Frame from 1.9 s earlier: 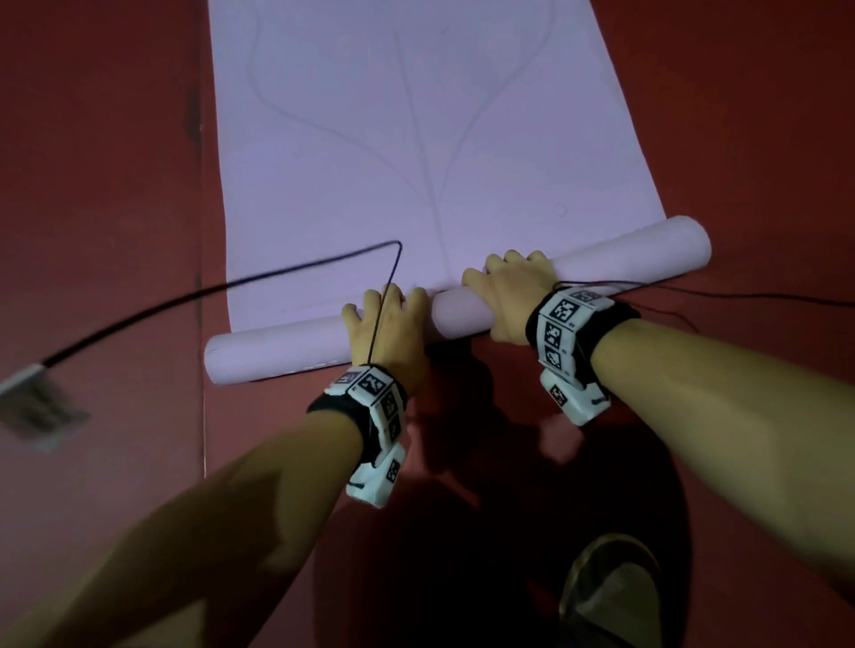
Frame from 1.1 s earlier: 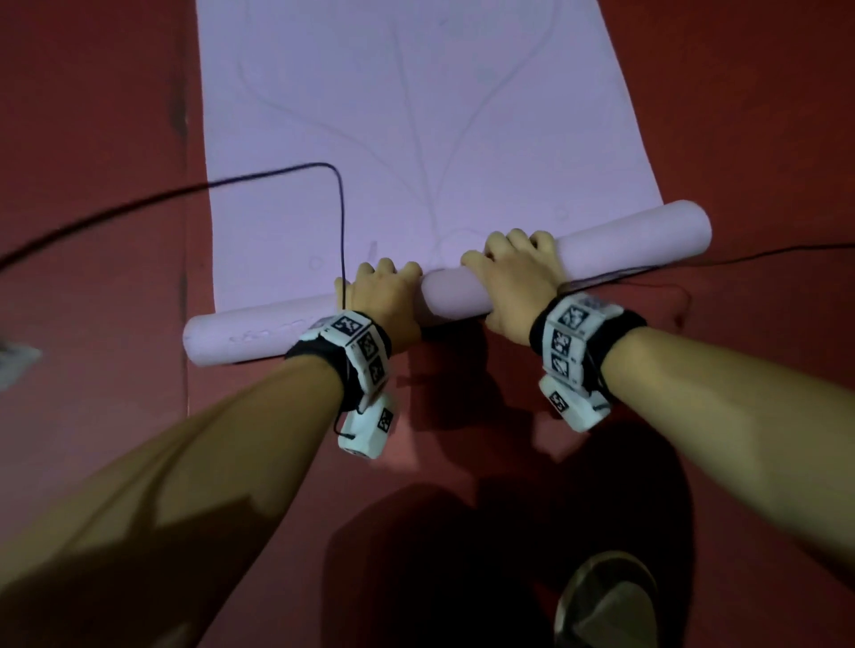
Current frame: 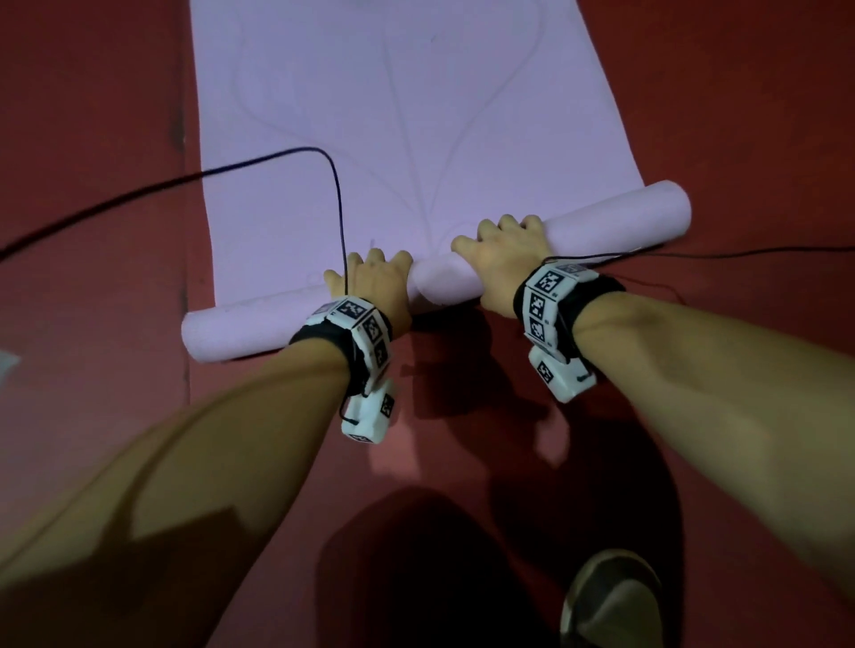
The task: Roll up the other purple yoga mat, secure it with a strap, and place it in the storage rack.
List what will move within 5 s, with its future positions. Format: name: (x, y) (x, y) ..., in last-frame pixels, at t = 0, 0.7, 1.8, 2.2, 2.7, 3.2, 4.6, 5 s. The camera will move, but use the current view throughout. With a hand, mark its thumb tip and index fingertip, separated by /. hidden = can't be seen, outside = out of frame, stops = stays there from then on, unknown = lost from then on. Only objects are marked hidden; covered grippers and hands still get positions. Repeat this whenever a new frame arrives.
purple yoga mat: (417, 160) (440, 210) (432, 206) (430, 203) (428, 197) (426, 191) (425, 179) (423, 179)
left hand: (403, 313)/(402, 272) (429, 417)/(437, 353) (436, 384)/(433, 316) (430, 367)/(430, 313) (426, 355)/(428, 301) (410, 349)/(417, 294) (408, 324)/(408, 274) (408, 328)/(407, 281)
right hand: (493, 293)/(467, 256) (530, 395)/(491, 343) (502, 363)/(478, 313) (500, 352)/(473, 305) (501, 345)/(471, 293) (488, 338)/(469, 285) (514, 306)/(476, 255) (505, 312)/(474, 266)

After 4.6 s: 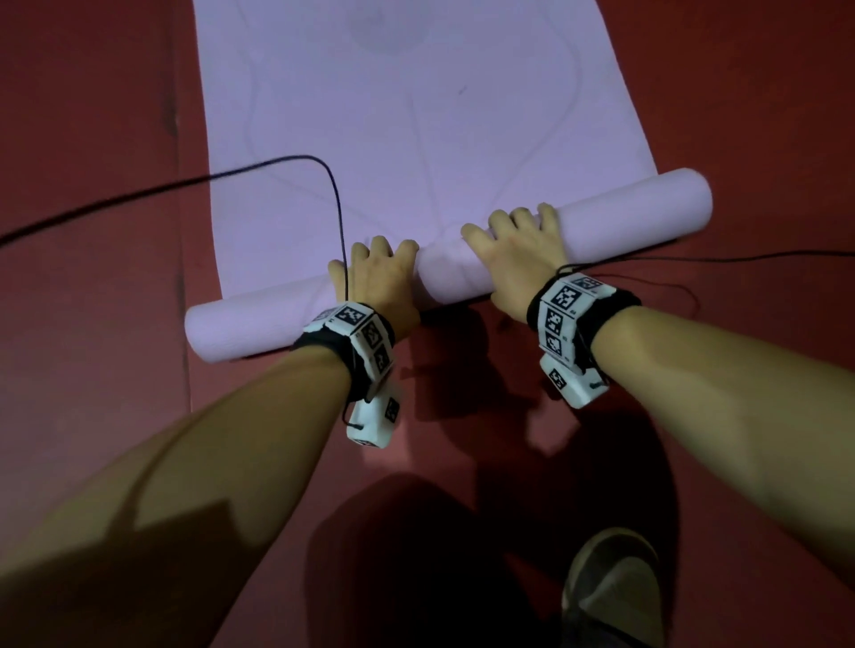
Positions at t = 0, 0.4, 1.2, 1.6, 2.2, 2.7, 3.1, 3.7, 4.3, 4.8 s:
purple yoga mat: (427, 160) (426, 160) (431, 187) (428, 181) (427, 179) (425, 169) (422, 159) (420, 146) (412, 144) (420, 164)
left hand: (410, 309)/(410, 259) (411, 312)/(409, 266) (417, 373)/(417, 313) (416, 362)/(411, 293) (413, 344)/(404, 280) (395, 331)/(393, 269) (388, 315)/(388, 261) (388, 299)/(381, 245) (378, 312)/(382, 245) (378, 333)/(383, 272)
right hand: (517, 291)/(479, 239) (508, 296)/(477, 250) (499, 360)/(480, 300) (502, 345)/(479, 287) (496, 328)/(474, 268) (497, 314)/(475, 251) (498, 302)/(469, 235) (498, 283)/(462, 216) (498, 291)/(464, 225) (488, 314)/(460, 247)

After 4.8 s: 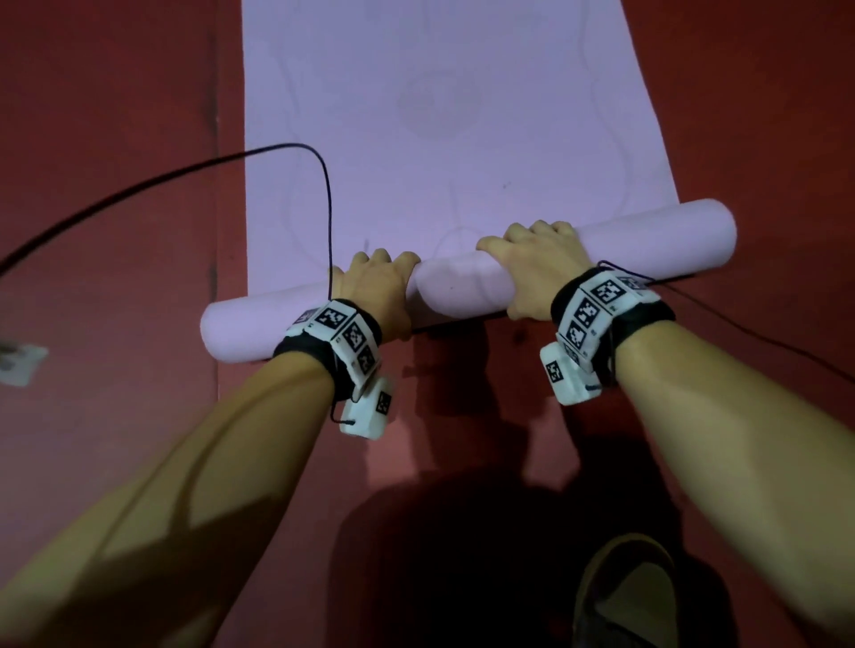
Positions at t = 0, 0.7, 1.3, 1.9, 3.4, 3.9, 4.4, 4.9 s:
purple yoga mat: (454, 168) (459, 190) (452, 178) (441, 177) (428, 162) (447, 232) (454, 238) (451, 226)
left hand: (405, 330)/(411, 271) (410, 371)/(412, 292) (415, 347)/(412, 277) (422, 323)/(416, 269) (397, 312)/(409, 261) (411, 430)/(421, 373) (414, 444)/(418, 361) (415, 423)/(418, 349)
right hand: (512, 316)/(487, 250) (516, 346)/(489, 286) (501, 337)/(482, 264) (509, 319)/(484, 255) (494, 315)/(463, 247) (510, 419)/(476, 340) (492, 426)/(470, 351) (505, 404)/(476, 328)

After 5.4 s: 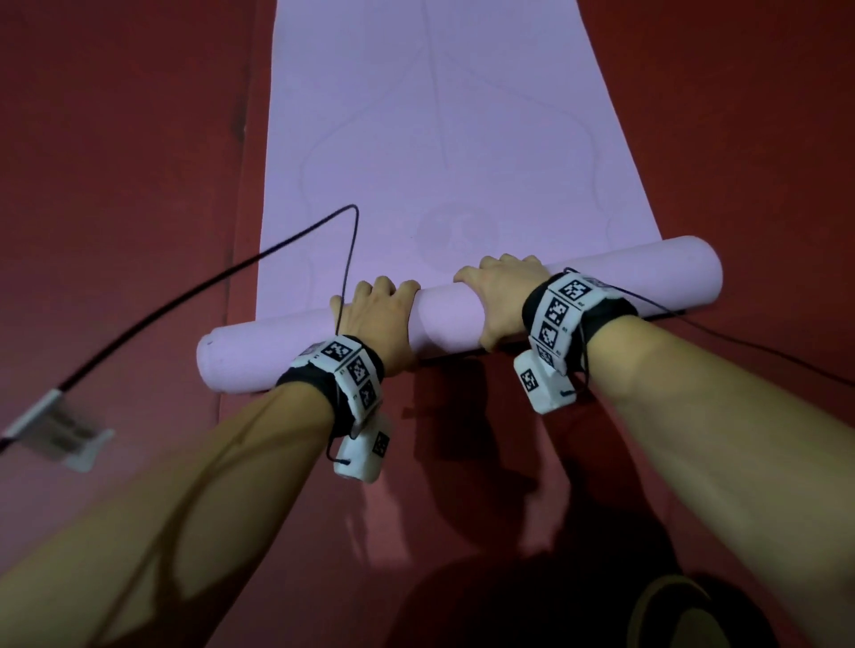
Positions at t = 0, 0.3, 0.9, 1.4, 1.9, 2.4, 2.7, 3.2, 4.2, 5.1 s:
purple yoga mat: (449, 190) (449, 188) (445, 184) (442, 177) (451, 198) (459, 214) (461, 215) (463, 204) (459, 196) (454, 190)
left hand: (423, 361)/(413, 300) (418, 359)/(412, 295) (421, 330)/(408, 273) (399, 323)/(404, 264) (428, 380)/(419, 319) (427, 404)/(428, 342) (463, 417)/(444, 354) (453, 418)/(436, 338) (439, 371)/(430, 295) (436, 341)/(419, 263)
right hand: (488, 346)/(463, 288) (493, 340)/(461, 273) (486, 320)/(457, 253) (479, 317)/(453, 250) (508, 373)/(471, 311) (517, 406)/(477, 321) (509, 398)/(475, 324) (509, 381)/(469, 297) (499, 352)/(468, 279) (493, 323)/(456, 256)

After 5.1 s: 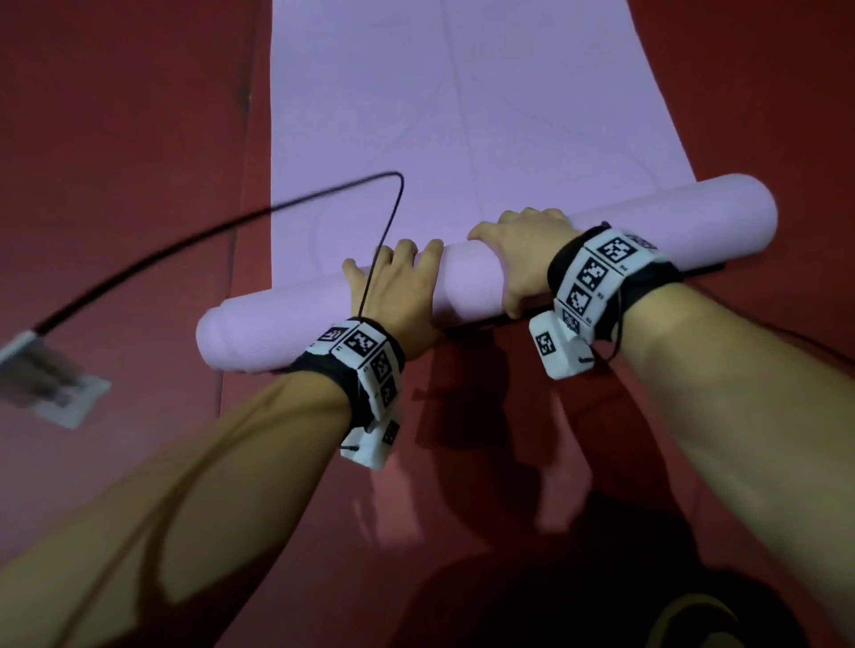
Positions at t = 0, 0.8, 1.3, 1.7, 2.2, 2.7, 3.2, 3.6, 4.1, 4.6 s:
purple yoga mat: (476, 168) (471, 160) (471, 153) (465, 143) (472, 191) (471, 185) (468, 179) (465, 166) (460, 154) (461, 149)
left hand: (450, 334)/(434, 249) (442, 305)/(430, 224) (444, 307)/(432, 226) (433, 354)/(429, 264) (429, 400)/(437, 339) (440, 400)/(439, 318) (453, 376)/(436, 312) (459, 375)/(444, 280) (438, 346)/(432, 254) (441, 338)/(432, 246)
right hand: (514, 317)/(475, 242) (504, 297)/(471, 205) (506, 294)/(475, 211) (506, 338)/(470, 252) (523, 394)/(477, 312) (509, 391)/(475, 307) (497, 382)/(470, 285) (497, 358)/(463, 274) (491, 348)/(465, 257) (491, 327)/(463, 229)

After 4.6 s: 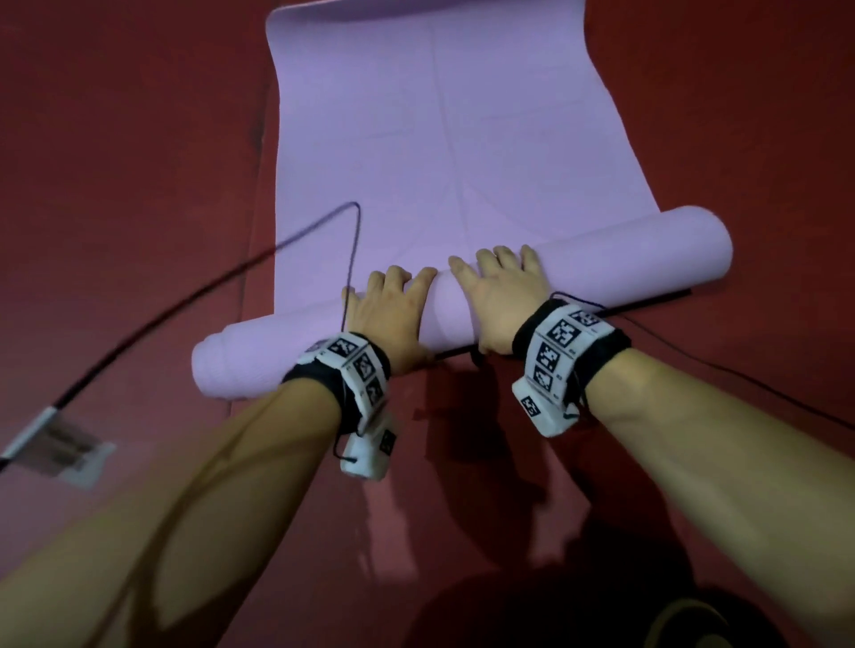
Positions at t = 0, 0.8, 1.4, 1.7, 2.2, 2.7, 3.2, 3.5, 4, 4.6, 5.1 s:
purple yoga mat: (454, 187) (453, 188) (447, 206) (462, 248) (455, 242) (454, 230) (451, 219) (451, 210) (447, 199) (442, 196) (438, 198)
left hand: (439, 357)/(429, 272) (431, 329)/(407, 259) (422, 381)/(409, 297) (430, 431)/(419, 352) (436, 411)/(427, 343) (437, 393)/(423, 330) (428, 372)/(416, 304) (423, 366)/(414, 292) (435, 346)/(418, 269) (428, 335)/(410, 254) (424, 348)/(411, 261)
right hand: (485, 346)/(457, 257) (484, 329)/(459, 238) (497, 357)/(461, 282) (521, 408)/(477, 342) (502, 403)/(458, 318) (492, 389)/(455, 295) (488, 365)/(450, 278) (490, 355)/(449, 271) (490, 344)/(453, 253) (488, 327)/(450, 231) (489, 330)/(451, 244)

